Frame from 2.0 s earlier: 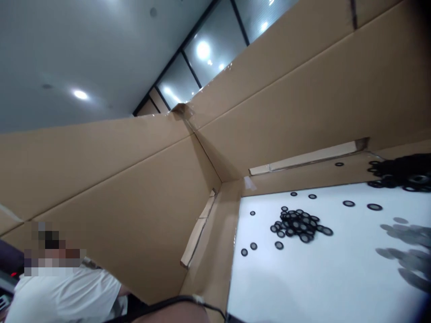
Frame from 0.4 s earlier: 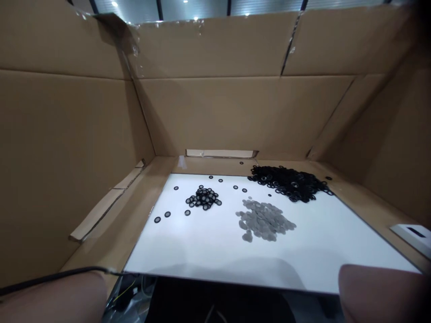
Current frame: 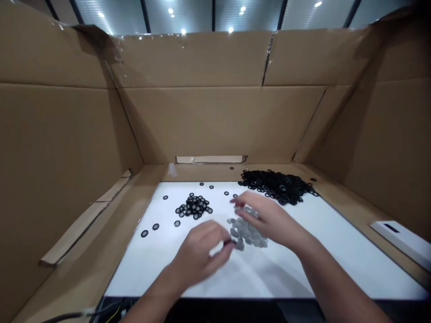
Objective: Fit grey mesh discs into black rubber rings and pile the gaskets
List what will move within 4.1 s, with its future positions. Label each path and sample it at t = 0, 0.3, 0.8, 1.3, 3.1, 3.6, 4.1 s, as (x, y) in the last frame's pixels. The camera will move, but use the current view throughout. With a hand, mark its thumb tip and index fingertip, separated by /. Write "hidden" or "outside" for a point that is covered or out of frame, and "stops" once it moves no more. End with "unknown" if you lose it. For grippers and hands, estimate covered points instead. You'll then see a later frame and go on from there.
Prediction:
black rubber ring: (228, 241) (227, 201) (217, 211) (218, 211) (213, 204) (217, 206) (216, 206)
grey mesh disc: hidden hidden hidden (243, 211) hidden hidden (218, 207)
left hand: (229, 234)/(230, 237) (226, 202)/(225, 207) (216, 211)/(216, 216) (217, 211)/(216, 216) (219, 204)/(213, 206) (223, 209)/(219, 209) (221, 205)/(217, 209)
right hand: (239, 223)/(237, 221) (240, 234)/(236, 234) (242, 229)/(242, 232) (246, 215)/(243, 216) unknown

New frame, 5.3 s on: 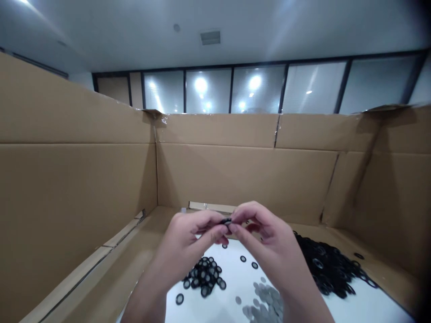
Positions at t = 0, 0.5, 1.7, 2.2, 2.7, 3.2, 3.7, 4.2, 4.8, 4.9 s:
black rubber ring: (227, 222) (230, 225) (236, 225) (233, 229) (235, 227) (240, 237) (228, 236) (224, 221) (221, 221) (220, 220)
grey mesh disc: (228, 223) (231, 225) (236, 227) (233, 229) (235, 228) (240, 237) (228, 236) (225, 221) (221, 221) (220, 220)
left hand: (226, 227)/(231, 232) (226, 229)/(232, 229) (226, 227)/(227, 236) (229, 229)/(228, 233) (233, 227)/(223, 236) (234, 233)/(227, 240) (227, 231)/(222, 235) (227, 221)/(223, 226) (223, 220)/(220, 226) (223, 219)/(220, 225)
right hand: (232, 225)/(233, 228) (233, 226)/(234, 210) (239, 222)/(247, 198) (235, 227)/(235, 200) (236, 222)/(238, 201) (239, 231)/(239, 202) (232, 230)/(227, 209) (231, 216)/(232, 201) (230, 214)/(230, 204) (229, 215)/(225, 214)

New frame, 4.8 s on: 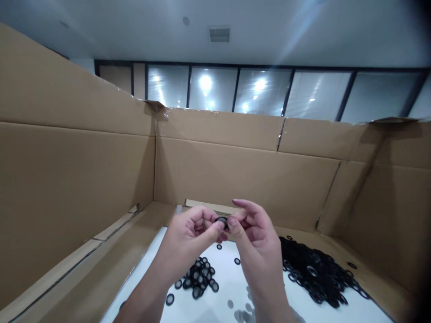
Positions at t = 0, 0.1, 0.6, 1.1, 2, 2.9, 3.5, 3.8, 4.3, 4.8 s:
black rubber ring: (222, 223) (221, 221) (224, 234) (225, 234) (226, 235) (224, 230) (219, 229) (216, 235) stops
grey mesh disc: (222, 223) (221, 221) (224, 234) (225, 234) (226, 235) (224, 230) (219, 229) (216, 236) (217, 232) (214, 232)
left hand: (224, 221)/(220, 228) (224, 220)/(221, 226) (228, 231)/(219, 238) (230, 231)/(224, 237) (230, 234)/(223, 244) (231, 230)/(224, 240) (226, 227)/(219, 232) (224, 241)/(215, 244) (224, 232)/(214, 238) (220, 234)/(214, 239)
right hand: (233, 216)/(232, 205) (231, 217)/(226, 215) (231, 225)/(233, 248) (233, 224)/(230, 250) (233, 224)/(234, 252) (234, 223)/(231, 248) (228, 224)/(224, 248) (222, 229)/(226, 253) (225, 220)/(222, 246) (221, 222)/(223, 246)

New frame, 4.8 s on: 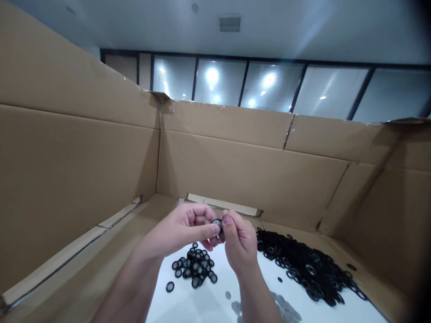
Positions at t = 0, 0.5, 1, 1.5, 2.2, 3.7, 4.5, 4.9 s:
black rubber ring: (218, 225) (218, 222) (217, 226) (215, 217) (215, 214) (224, 213) (233, 209) (229, 229)
grey mesh disc: (218, 225) (218, 222) (217, 226) (215, 218) (215, 214) (224, 214) (233, 210) (229, 230)
left hand: (223, 227)/(217, 231) (221, 220)/(217, 227) (221, 228)/(211, 230) (219, 224)/(212, 226) (219, 216)/(216, 220) (224, 214)/(220, 218) (228, 208)/(226, 211) (226, 230)/(219, 234)
right hand: (225, 215)/(226, 239) (225, 213)/(224, 236) (224, 217)/(224, 238) (217, 216)/(218, 222) (219, 210)/(217, 219) (224, 213)/(226, 223) (233, 209)/(236, 220) (228, 229)/(236, 240)

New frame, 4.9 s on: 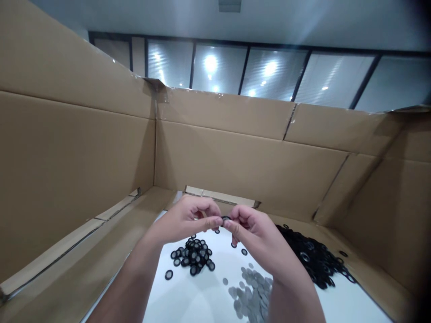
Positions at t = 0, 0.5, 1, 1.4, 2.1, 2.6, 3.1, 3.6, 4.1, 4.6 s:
black rubber ring: (226, 219) (230, 200) (234, 206) (223, 219) (224, 213) (223, 203) (221, 203) (224, 207) (222, 213) (227, 203)
grey mesh disc: (226, 220) (230, 201) (234, 207) (223, 220) (224, 214) (223, 204) (221, 204) (224, 208) (222, 214) (227, 203)
left hand: (223, 221)/(216, 224) (227, 205)/(223, 211) (226, 211)/(226, 216) (223, 226)/(216, 232) (221, 214)/(212, 230) (222, 208)/(219, 216) (218, 208)/(215, 218) (222, 210)/(216, 221) (217, 214)/(210, 224) (221, 204)/(218, 223)
right hand: (225, 219)/(233, 230) (231, 196)/(231, 208) (233, 202)/(236, 215) (220, 217)/(228, 229) (226, 212)/(226, 226) (225, 203)/(225, 211) (222, 202)/(220, 213) (225, 207)/(226, 219) (220, 213)/(222, 226) (225, 202)/(225, 210)

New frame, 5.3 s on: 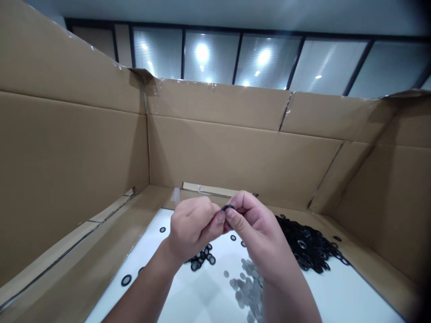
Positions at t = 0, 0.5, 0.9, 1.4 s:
black rubber ring: (228, 209) (224, 199) (223, 203) (217, 208)
grey mesh disc: (228, 210) (224, 199) (222, 203) (217, 208)
left hand: (222, 210)/(219, 228) (221, 196)/(222, 207) (226, 200)/(223, 208) (222, 206)/(213, 215)
right hand: (227, 205)/(231, 218) (230, 192)/(228, 211) (232, 193)/(229, 220) (224, 196)/(226, 219)

